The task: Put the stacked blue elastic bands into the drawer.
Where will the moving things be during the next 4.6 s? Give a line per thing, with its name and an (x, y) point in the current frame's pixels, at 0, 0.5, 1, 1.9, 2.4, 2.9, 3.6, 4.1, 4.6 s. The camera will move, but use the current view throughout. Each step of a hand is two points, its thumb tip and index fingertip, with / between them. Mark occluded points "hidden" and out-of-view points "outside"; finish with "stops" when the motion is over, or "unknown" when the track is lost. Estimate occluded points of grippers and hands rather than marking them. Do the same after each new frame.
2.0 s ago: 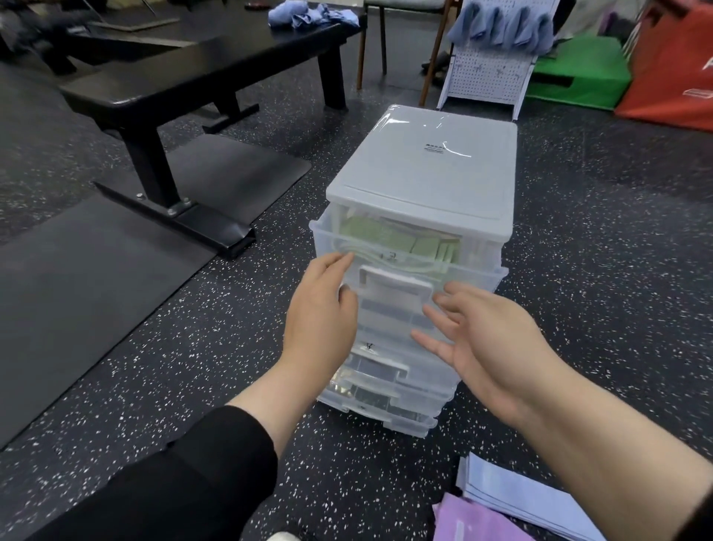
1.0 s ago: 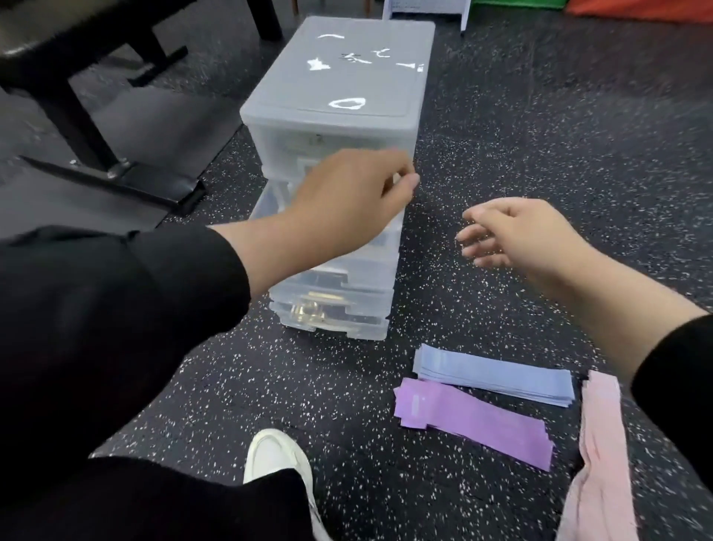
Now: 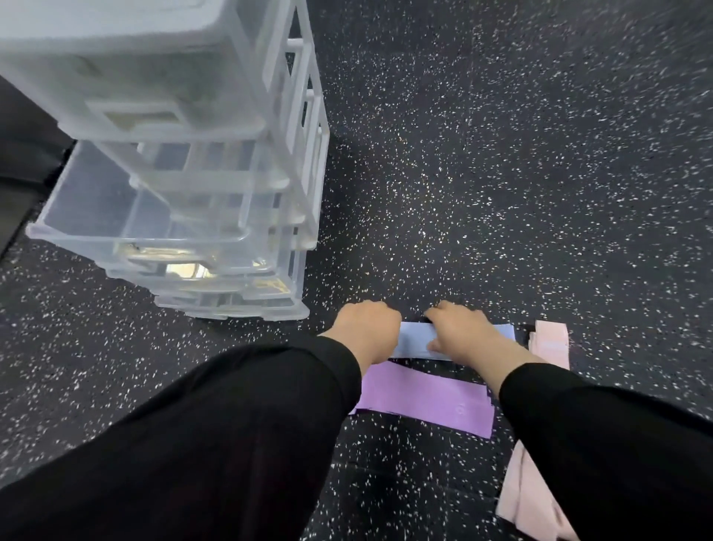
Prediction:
stack of blue elastic bands: (423, 340) (414, 339) (414, 338) (445, 270) (464, 182) (352, 145) (408, 117) (139, 28) (45, 115)
left hand: (380, 326)/(383, 324) (374, 313)/(378, 315) (376, 314)/(379, 316) (360, 204)/(355, 249) unknown
right hand: (433, 341)/(435, 322) (438, 339)/(434, 324) (431, 342)/(429, 331) (421, 260)/(433, 250) unknown

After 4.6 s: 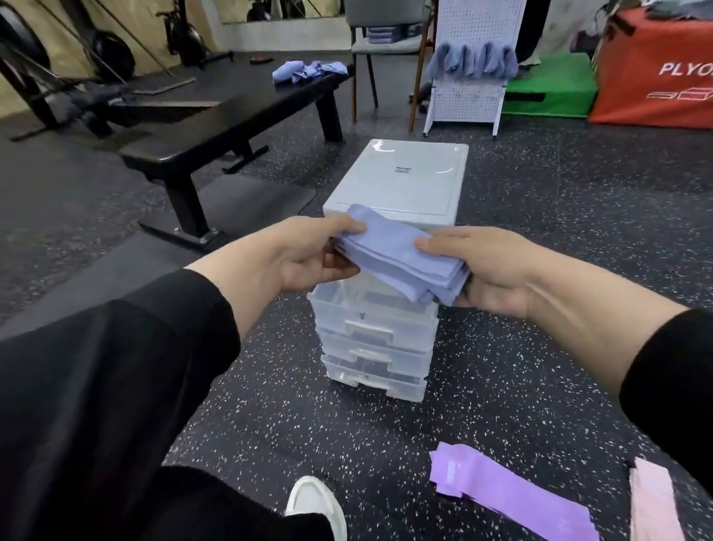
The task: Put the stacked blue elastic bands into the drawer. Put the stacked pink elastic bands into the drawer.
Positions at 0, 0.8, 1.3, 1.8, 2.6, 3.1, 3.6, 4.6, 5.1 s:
clear plastic drawer: (373, 312) (373, 312) (373, 312) (373, 312) (384, 293) (388, 284) (367, 272) stops
stack of blue elastic bands: (399, 257) (381, 302) (375, 315) (368, 305) (381, 272) stops
stack of pink elastic bands: (654, 502) (654, 502) (654, 502) (654, 502) (654, 502) (654, 502) (654, 502) outside outside
left hand: (364, 231)/(361, 233) (350, 276)/(347, 262) (350, 296)/(350, 289) (344, 301)/(337, 306) (337, 325)/(354, 291) (350, 303)/(361, 271) (433, 330)/(426, 322) (583, 506)/(573, 503) (615, 498)/(598, 490)
right hand: (415, 247)/(404, 241) (388, 287)/(386, 277) (384, 308)/(393, 304) (379, 299)/(378, 311) (392, 303)/(393, 296) (402, 285)/(399, 280) (502, 350)/(495, 355) outside (634, 528)/outside

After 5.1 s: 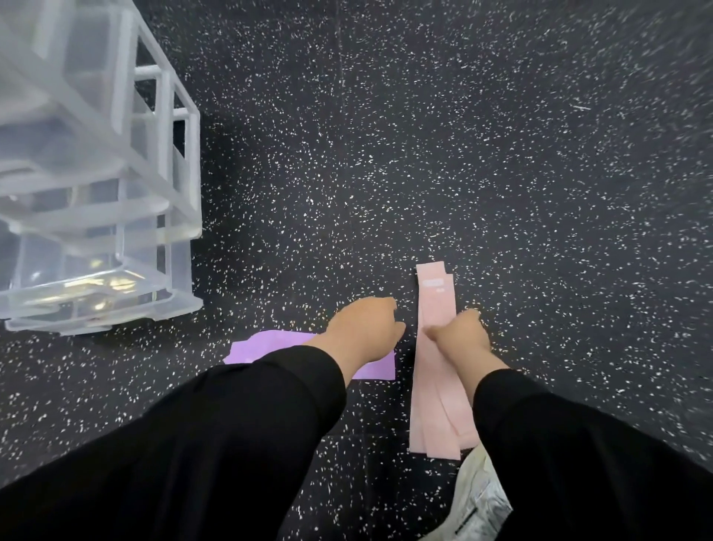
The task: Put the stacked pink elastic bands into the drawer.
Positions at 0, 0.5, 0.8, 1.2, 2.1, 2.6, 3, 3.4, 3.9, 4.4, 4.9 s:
stack of pink elastic bands: (438, 360) (440, 361) (435, 355) (301, 410) hidden hidden hidden hidden hidden hidden hidden
left hand: (395, 319)/(385, 315) (385, 303)/(376, 306) (373, 320)/(366, 317) (330, 244)/(353, 274) unknown
right hand: (423, 328)/(457, 325) (428, 322)/(434, 325) (420, 309)/(436, 299) (335, 258)/(319, 233) unknown

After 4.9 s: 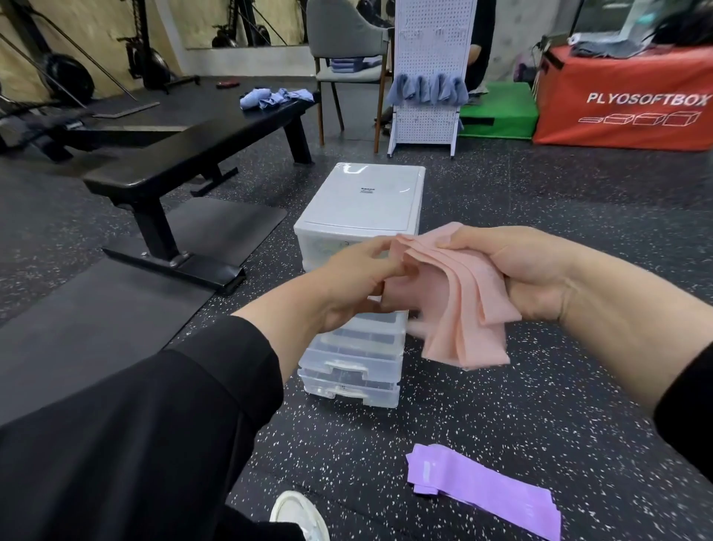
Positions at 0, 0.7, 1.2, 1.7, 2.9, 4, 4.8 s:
clear plastic drawer: (354, 355) (354, 355) (354, 355) (354, 355) (354, 355) (351, 345) (358, 319)
stack of pink elastic bands: (451, 292) (444, 290) (429, 288) (418, 312) (353, 343) (359, 315) (359, 315)
left hand: (418, 273)/(422, 253) (400, 256)/(419, 251) (402, 252)/(414, 245) (386, 270)/(395, 269) (321, 327)/(327, 316) (314, 357)/(323, 349) (336, 321)/(338, 313)
right hand: (437, 247)/(427, 253) (427, 256)/(432, 261) (417, 264)/(409, 259) (385, 285)/(385, 275) (357, 330)/(351, 319) (364, 363)/(366, 365) (378, 327)/(381, 321)

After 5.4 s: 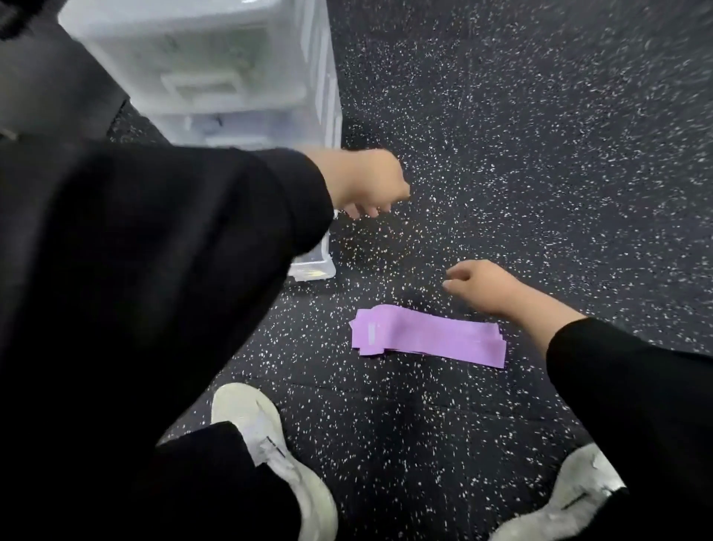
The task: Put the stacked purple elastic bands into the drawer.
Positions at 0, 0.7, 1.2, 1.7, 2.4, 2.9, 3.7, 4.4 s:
stack of purple elastic bands: (429, 336) (427, 339) (429, 324) (415, 245) (357, 281) (380, 320) (338, 259) (362, 251)
left hand: (404, 188)/(399, 198) (413, 322)/(414, 311) (426, 323)/(419, 320) (409, 248)/(416, 246) (332, 248)/(363, 215) (348, 302)/(378, 275) (321, 229)/(291, 184) (342, 180)/(371, 166)
right hand: (444, 282)/(448, 276) (436, 334)/(440, 313) (440, 318)/(439, 315) (426, 231)/(468, 192) (380, 168)/(359, 185) (383, 252)/(385, 159) (351, 242)/(344, 184) (370, 149)/(344, 154)

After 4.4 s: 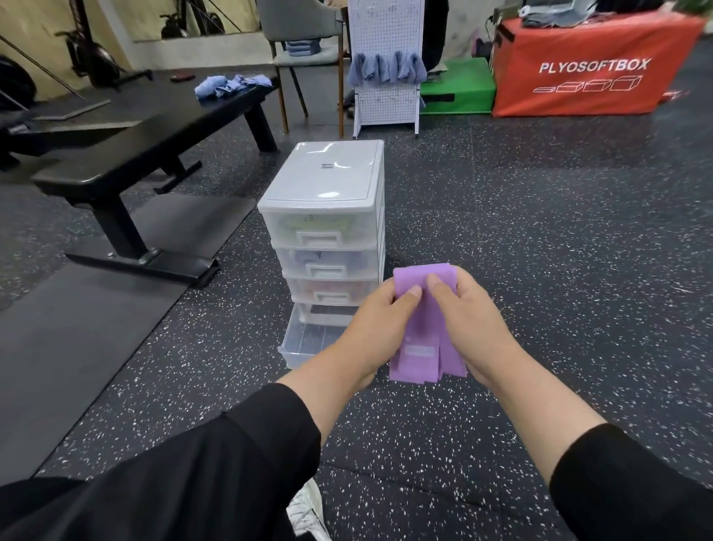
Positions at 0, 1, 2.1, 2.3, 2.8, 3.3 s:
clear plastic drawer: (312, 340) (312, 340) (312, 340) (312, 340) (330, 334) (331, 319)
stack of purple elastic bands: (426, 323) (351, 278) (329, 337) stops
left hand: (417, 290)/(429, 285) (321, 285)/(329, 277) (308, 318)/(302, 311) (292, 315)/(293, 320) (291, 350)/(291, 348) (296, 328)/(297, 325)
right hand: (432, 277)/(419, 279) (388, 261)/(385, 264) (355, 334)/(363, 333) (347, 314)/(350, 311) (349, 355)/(351, 355) (354, 330)/(362, 326)

